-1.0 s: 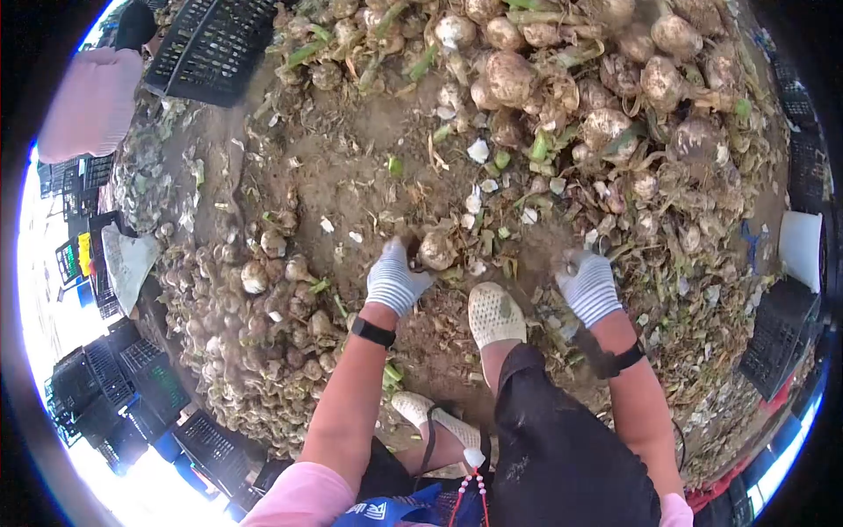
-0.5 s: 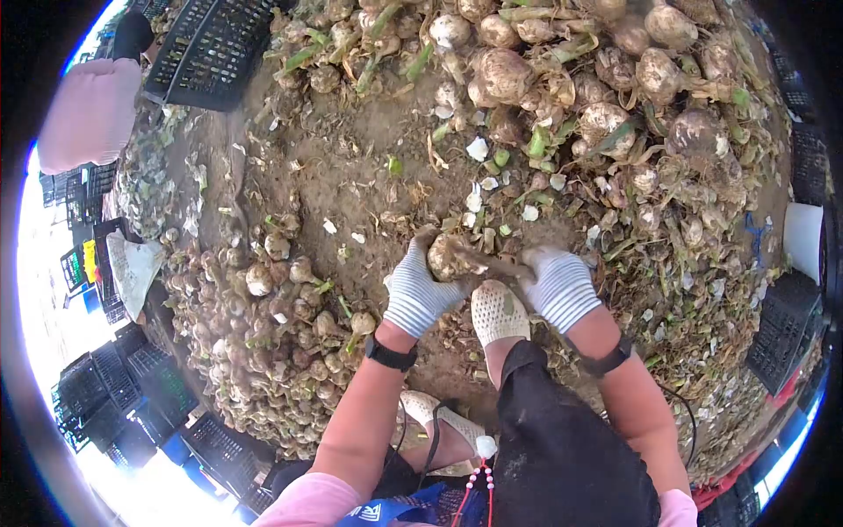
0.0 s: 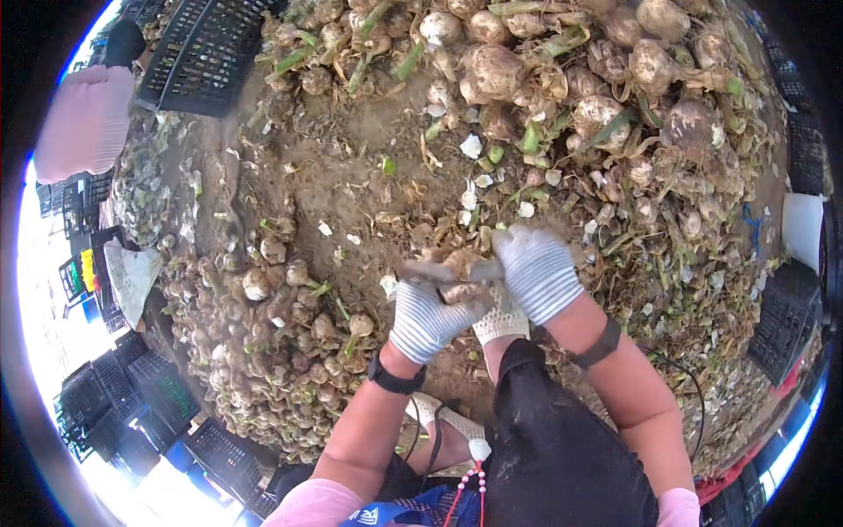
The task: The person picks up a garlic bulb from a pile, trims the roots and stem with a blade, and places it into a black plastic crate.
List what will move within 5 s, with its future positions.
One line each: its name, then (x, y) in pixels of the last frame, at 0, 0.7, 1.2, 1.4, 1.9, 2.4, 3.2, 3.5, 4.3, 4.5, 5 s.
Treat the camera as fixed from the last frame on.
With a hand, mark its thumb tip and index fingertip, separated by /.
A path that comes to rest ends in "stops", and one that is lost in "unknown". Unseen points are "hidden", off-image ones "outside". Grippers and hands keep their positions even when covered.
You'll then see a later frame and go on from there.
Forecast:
curved trimming knife: (450, 271) (500, 253) (578, 264) (545, 252) (553, 246) (422, 233) (524, 234) (482, 232) (559, 258) (561, 258) (509, 224)
small garlic bulb with stem: (462, 274) (448, 261) hidden hidden hidden hidden hidden hidden hidden hidden hidden
small dirty garlic bulb: hidden hidden hidden hidden (292, 165) (440, 215) (436, 251) (444, 245) hidden hidden hidden
large muddy garlic bulb: hidden hidden hidden hidden hidden hidden hidden hidden (273, 90) (289, 108) (345, 167)
left hand: (483, 294)/(474, 266) (448, 302)/(475, 284) (259, 333)/(251, 318) (221, 254)/(197, 229) (307, 179)/(287, 162) (425, 199)/(451, 204) (459, 275)/(446, 235) (437, 291)/(464, 278) (283, 112)/(261, 98) (305, 122)/(284, 111) (361, 178)/(335, 153)
right hand: (504, 255)/(506, 247) (521, 255)/(520, 255) (570, 278)/(571, 265) (537, 271)/(540, 265) (548, 259)/(550, 253) (475, 230)/(474, 207) (528, 232)/(529, 226) (485, 246)/(488, 241) (548, 269)/(552, 261) (553, 269)/(557, 263) (502, 232)/(505, 225)

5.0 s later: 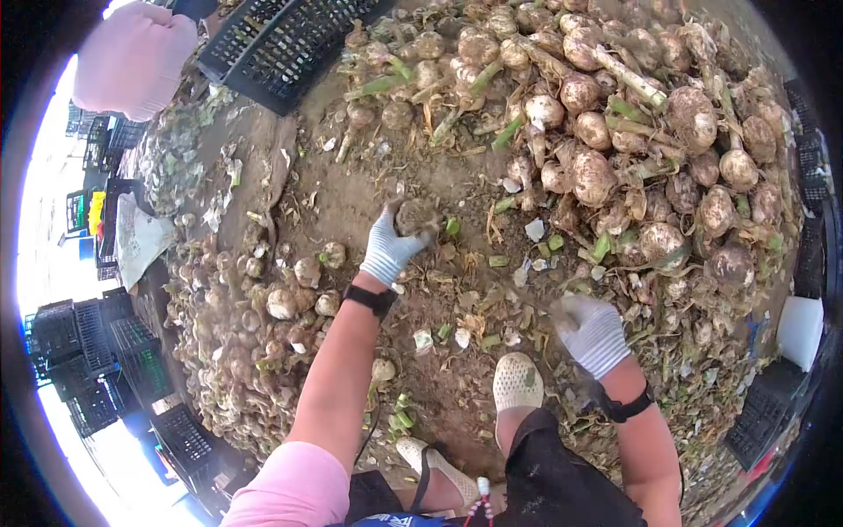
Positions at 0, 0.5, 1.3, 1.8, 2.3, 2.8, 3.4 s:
curved trimming knife: (564, 316) (471, 327) (478, 363) (565, 332) (476, 355) (578, 340) (498, 324)
large muddy garlic bulb: (416, 219) (471, 306) (489, 341) (483, 340) (487, 333) (475, 353) (478, 349)
left hand: (431, 235)/(407, 201) (477, 322)/(487, 277) (499, 373)/(509, 346) (498, 386)/(491, 307) (470, 309)/(512, 320) (492, 377)/(479, 320) (460, 389)/(492, 377)
right hand: (557, 322)/(560, 316) (523, 310)/(528, 300) (513, 329)/(518, 313) (565, 331)/(568, 320) (525, 331)/(527, 313) (575, 342)/(573, 331) (535, 337)/(536, 328)

